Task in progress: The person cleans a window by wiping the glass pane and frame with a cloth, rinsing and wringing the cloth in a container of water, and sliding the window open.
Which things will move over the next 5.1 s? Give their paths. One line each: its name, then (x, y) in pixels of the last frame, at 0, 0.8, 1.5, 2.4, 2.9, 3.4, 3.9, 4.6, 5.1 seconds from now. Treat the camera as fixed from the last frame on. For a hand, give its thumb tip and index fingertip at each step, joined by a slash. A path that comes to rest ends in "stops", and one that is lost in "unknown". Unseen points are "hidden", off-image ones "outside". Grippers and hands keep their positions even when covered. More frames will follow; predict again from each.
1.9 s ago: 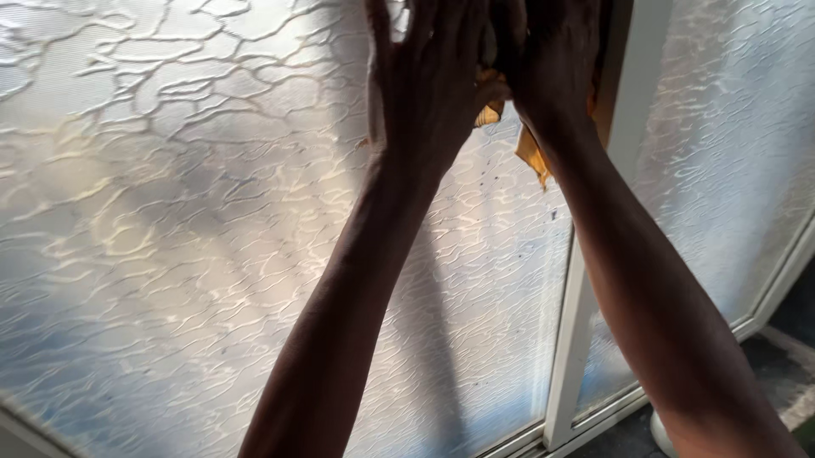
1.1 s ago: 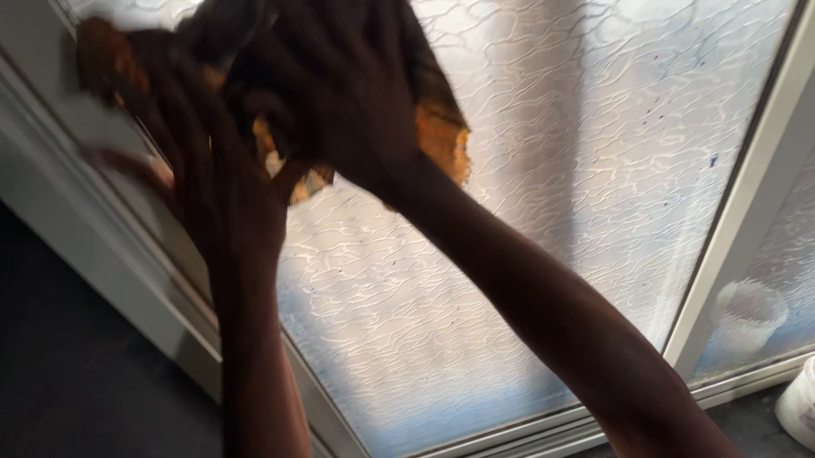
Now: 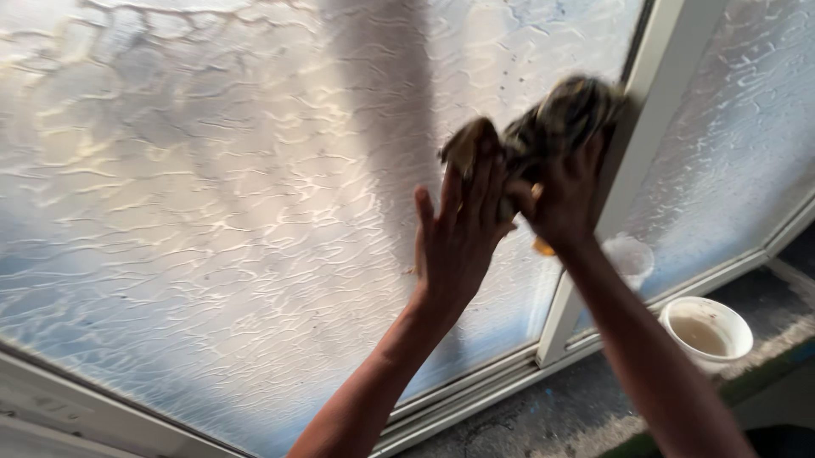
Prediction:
dark and yellow patterned cloth: (535, 142) (237, 264) (442, 288) (341, 362) (366, 381) (501, 324) (478, 355) (291, 451) (413, 391)
left hand: (514, 220)/(494, 161) (254, 325)/(140, 292) (444, 335)/(403, 313) (325, 389)/(311, 368) (355, 407)/(340, 396) (484, 351)/(493, 325) (450, 387)/(458, 364) outside (412, 435)/(403, 406)
right hand: (502, 188)/(547, 122) (224, 311)/(240, 271) (429, 312)/(437, 293) (339, 379)/(346, 357) (371, 403)/(371, 399) (490, 347)/(506, 325) (467, 372)/(483, 353) outside (423, 414)/(413, 403)

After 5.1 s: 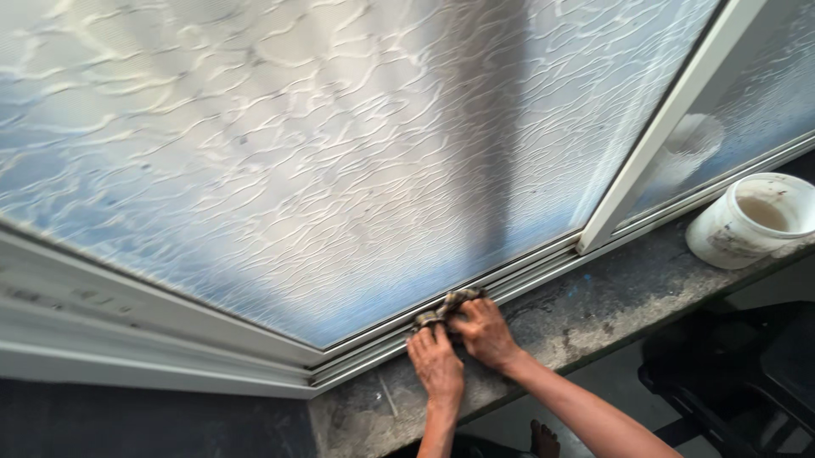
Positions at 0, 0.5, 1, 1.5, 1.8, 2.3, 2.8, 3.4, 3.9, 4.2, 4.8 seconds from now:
dark and yellow patterned cloth: (447, 309) (558, 251) (495, 285) (350, 360) (341, 365) (476, 303) (563, 280) (727, 262) (785, 250) (738, 235) (805, 213)
left hand: (446, 349)/(437, 323) (552, 285)/(547, 272) (458, 328)/(458, 307) (356, 403)/(334, 383) (341, 407)/(328, 387) (460, 338)/(456, 312) (555, 304)/(557, 284) (723, 275)/(703, 253) (800, 197)/(789, 174) (737, 217)/(748, 206) (729, 218)/(745, 200)
right hand: (459, 331)/(449, 321) (562, 288)/(557, 265) (498, 315)/(488, 298) (346, 392)/(336, 375) (348, 397)/(341, 390) (482, 314)/(480, 315) (586, 292)/(577, 287) (747, 261)/(739, 245) outside/(807, 200) (725, 247)/(711, 238) (711, 258)/(700, 258)

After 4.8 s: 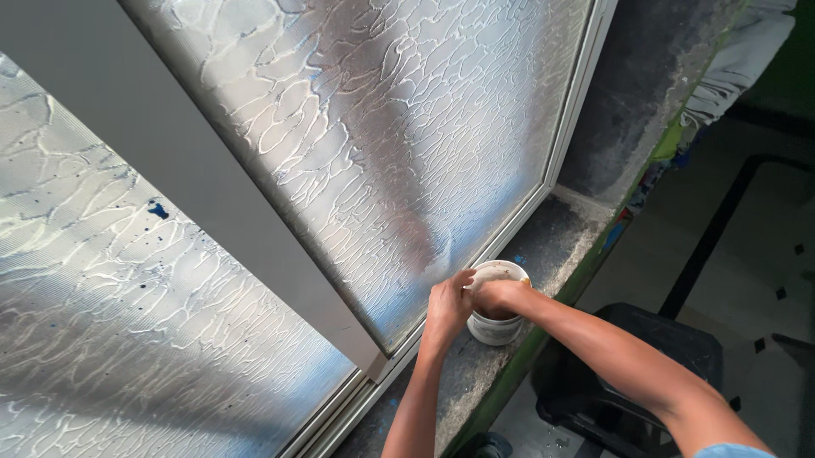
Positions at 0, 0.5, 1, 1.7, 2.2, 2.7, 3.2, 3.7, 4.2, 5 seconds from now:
dark and yellow patterned cloth: (498, 278) (515, 259) (518, 253) (523, 244) (513, 283) (510, 277) (509, 271) (489, 277) (489, 286) (504, 272)
left hand: (465, 289)/(472, 268) (472, 284)/(476, 265) (471, 282)/(477, 264) (501, 290)/(501, 270) (492, 277)/(491, 263) (488, 268)/(487, 258) (506, 282)/(491, 261) (491, 289)/(483, 273) (497, 291)/(493, 288) (501, 290)/(492, 255)
right hand: (489, 310)/(484, 311) (530, 228)/(509, 231) (504, 315)/(478, 314) (546, 239)/(527, 224) (514, 251)/(499, 261) (505, 246)/(488, 254) (505, 251)/(496, 251) (481, 263)/(485, 261) (481, 259)/(485, 266) (510, 242)/(497, 236)

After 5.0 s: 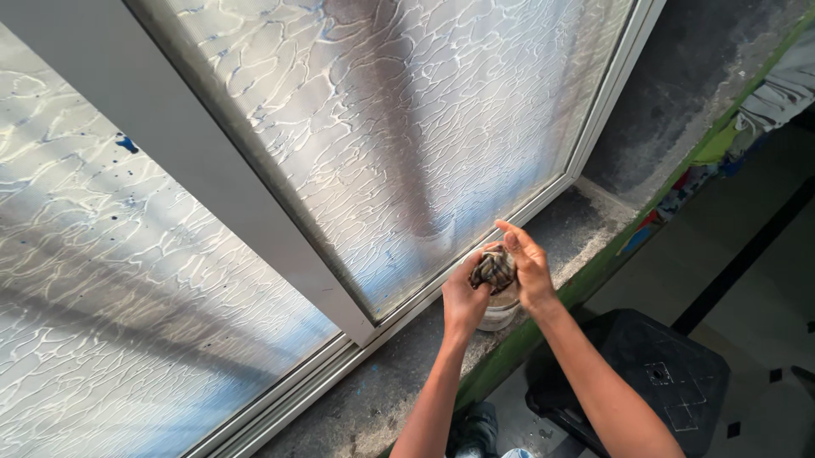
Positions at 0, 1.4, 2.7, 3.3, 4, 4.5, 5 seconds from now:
dark and yellow patterned cloth: (494, 268) (493, 265) (455, 307) outside outside outside outside
white-framed textured glass sliding window panel: (134, 280) (134, 280) (134, 280) (134, 280) (134, 280) outside (67, 312)
left hand: (487, 285)/(485, 248) (494, 276)/(494, 263) (424, 336)/(420, 307) outside outside outside outside
right hand: (504, 238)/(494, 230) (491, 238)/(500, 258) (479, 265)/(455, 271) outside outside outside outside

